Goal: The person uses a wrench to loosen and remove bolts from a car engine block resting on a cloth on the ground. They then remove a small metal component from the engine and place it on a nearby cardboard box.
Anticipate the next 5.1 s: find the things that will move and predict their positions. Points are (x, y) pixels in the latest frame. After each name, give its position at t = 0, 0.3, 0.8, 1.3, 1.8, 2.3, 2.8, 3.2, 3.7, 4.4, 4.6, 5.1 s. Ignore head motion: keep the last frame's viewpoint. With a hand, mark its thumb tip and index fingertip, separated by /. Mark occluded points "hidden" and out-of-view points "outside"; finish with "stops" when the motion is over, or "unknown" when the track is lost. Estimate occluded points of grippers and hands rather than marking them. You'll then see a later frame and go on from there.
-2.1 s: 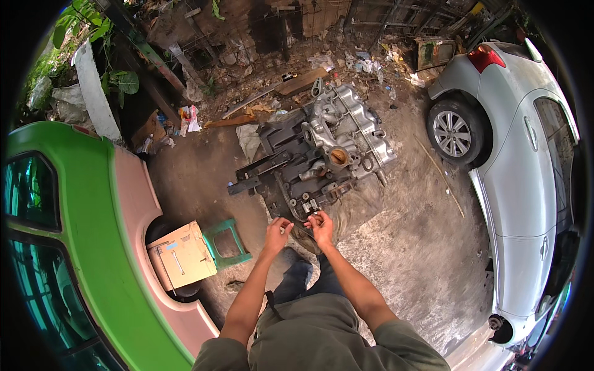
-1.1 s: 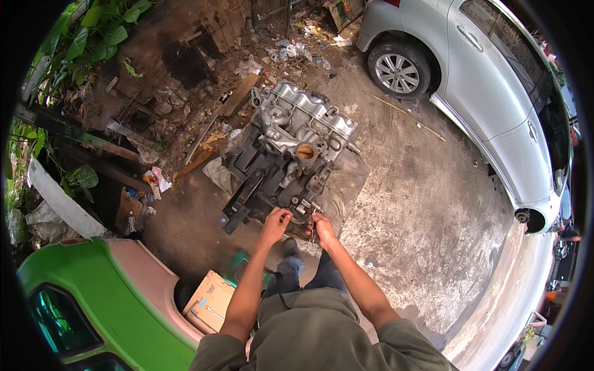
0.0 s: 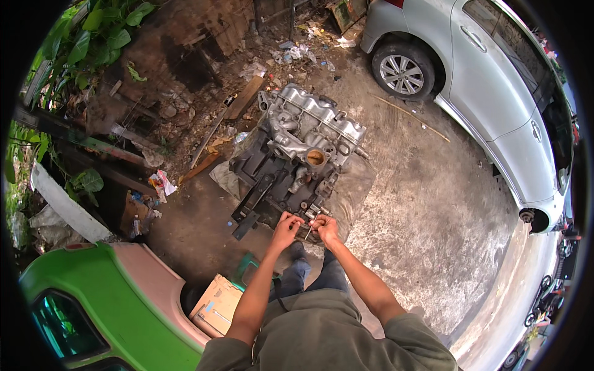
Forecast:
small metal wrench: (310, 228) (312, 227) (317, 231) (322, 227) (326, 220) (321, 219) (319, 232) (323, 229) (326, 224) (322, 219) (321, 220) (319, 232)
right hand: (310, 221)/(311, 219) (312, 222)/(313, 219) (319, 220)/(315, 222) (321, 215)/(313, 219) (320, 208)/(317, 214) (316, 215)/(319, 212) (320, 220)/(316, 224) (322, 214)/(314, 219) (322, 211)/(317, 218) (317, 217)/(319, 214) (320, 215)/(321, 211) (321, 217)/(314, 222)

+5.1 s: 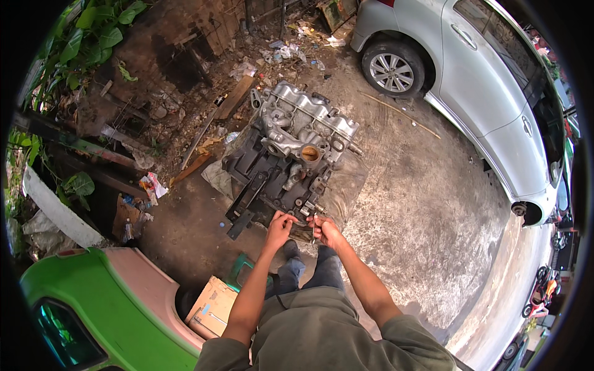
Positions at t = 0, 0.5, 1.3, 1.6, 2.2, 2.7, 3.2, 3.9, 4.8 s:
small metal wrench: (314, 230) (319, 224) (322, 220) (323, 220) (313, 225) (321, 222) (321, 224) (325, 214) (309, 226)
right hand: (316, 215)/(309, 220) (315, 208)/(311, 214) (316, 206)/(316, 212) (317, 206)/(316, 212) (310, 215)/(310, 218) (320, 215)/(320, 216) (317, 212)/(314, 217) (320, 206)/(317, 211) (308, 216)/(310, 215)

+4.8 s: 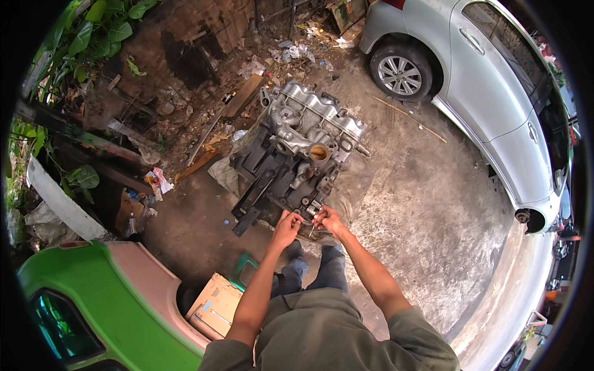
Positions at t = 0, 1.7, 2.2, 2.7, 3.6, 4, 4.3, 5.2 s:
small metal wrench: (315, 225) (327, 219) (326, 216) (322, 214) (323, 227) (324, 228) (326, 222) (321, 213)

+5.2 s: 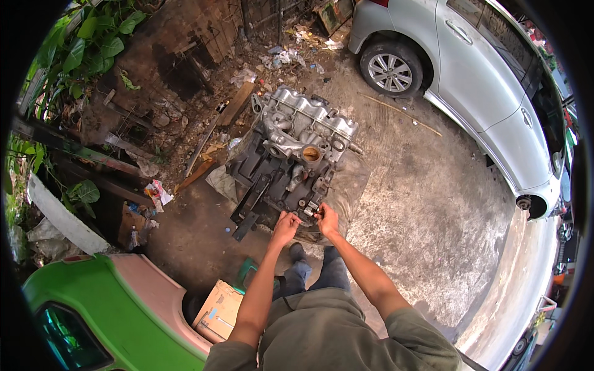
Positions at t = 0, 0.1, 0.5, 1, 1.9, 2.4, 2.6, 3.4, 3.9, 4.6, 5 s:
small metal wrench: (319, 214) (319, 215) (320, 228) (320, 228) (324, 219) (328, 214) (327, 215) (330, 225) (325, 224) (327, 219) (325, 217)

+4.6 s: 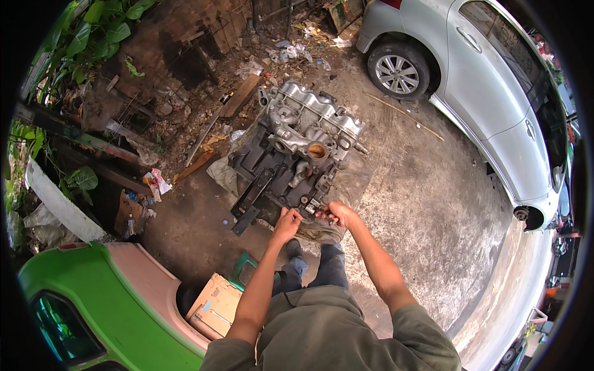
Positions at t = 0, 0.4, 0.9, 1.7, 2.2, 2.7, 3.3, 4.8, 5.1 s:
small metal wrench: (328, 217) (325, 215) (315, 221) (327, 228) (328, 230) (329, 223) (330, 216) (324, 227) (323, 226)
left hand: (299, 218)/(298, 218) (299, 219)/(298, 219) (298, 219)/(298, 219) (298, 218)/(298, 219) (299, 218)/(299, 219) (300, 218)/(299, 219) (301, 218)/(299, 219) (278, 205)/(280, 183) (277, 208)/(277, 184)

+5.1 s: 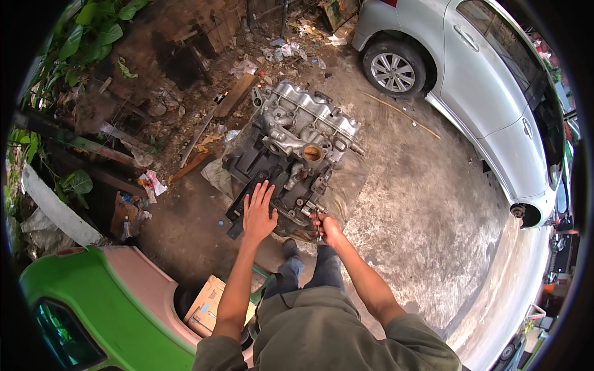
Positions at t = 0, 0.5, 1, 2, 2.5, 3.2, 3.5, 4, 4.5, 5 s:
right hand: (319, 213)/(311, 217) (319, 210)/(313, 215) (314, 214)/(312, 217) (317, 214)/(310, 216) (320, 212)/(312, 214) (316, 212)/(312, 215) (310, 213)/(310, 216) (321, 214)/(323, 213) (322, 211)/(312, 215) (319, 209)/(315, 212)

